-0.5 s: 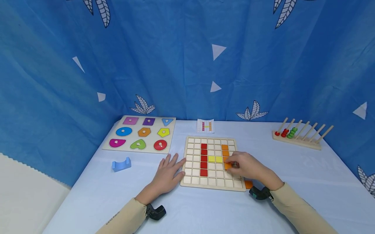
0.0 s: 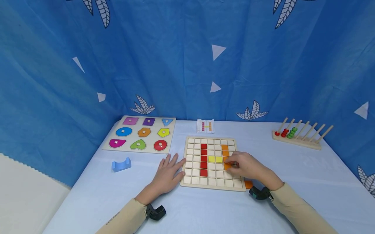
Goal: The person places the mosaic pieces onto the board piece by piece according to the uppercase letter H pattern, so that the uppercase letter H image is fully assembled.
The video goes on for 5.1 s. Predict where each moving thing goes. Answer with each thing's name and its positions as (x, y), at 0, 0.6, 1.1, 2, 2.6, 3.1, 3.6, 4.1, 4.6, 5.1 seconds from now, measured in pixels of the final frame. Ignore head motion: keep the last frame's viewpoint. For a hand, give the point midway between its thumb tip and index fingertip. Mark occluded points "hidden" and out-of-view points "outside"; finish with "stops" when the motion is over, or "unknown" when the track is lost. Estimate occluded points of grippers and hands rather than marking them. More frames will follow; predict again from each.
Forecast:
right hand: (227, 169) (227, 169) (228, 169) (244, 177) (246, 183) (246, 185) (246, 184) stops

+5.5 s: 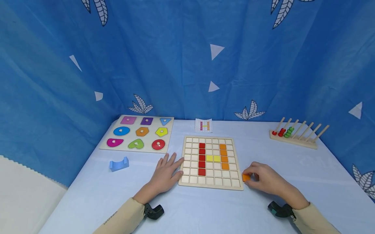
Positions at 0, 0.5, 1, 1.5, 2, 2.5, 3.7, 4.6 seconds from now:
orange square mosaic tile: (246, 177) (246, 177) (241, 172) (234, 171) (229, 172) (228, 172) (226, 173) hidden
right hand: (245, 181) (245, 180) (239, 176) (232, 175) (227, 175) stops

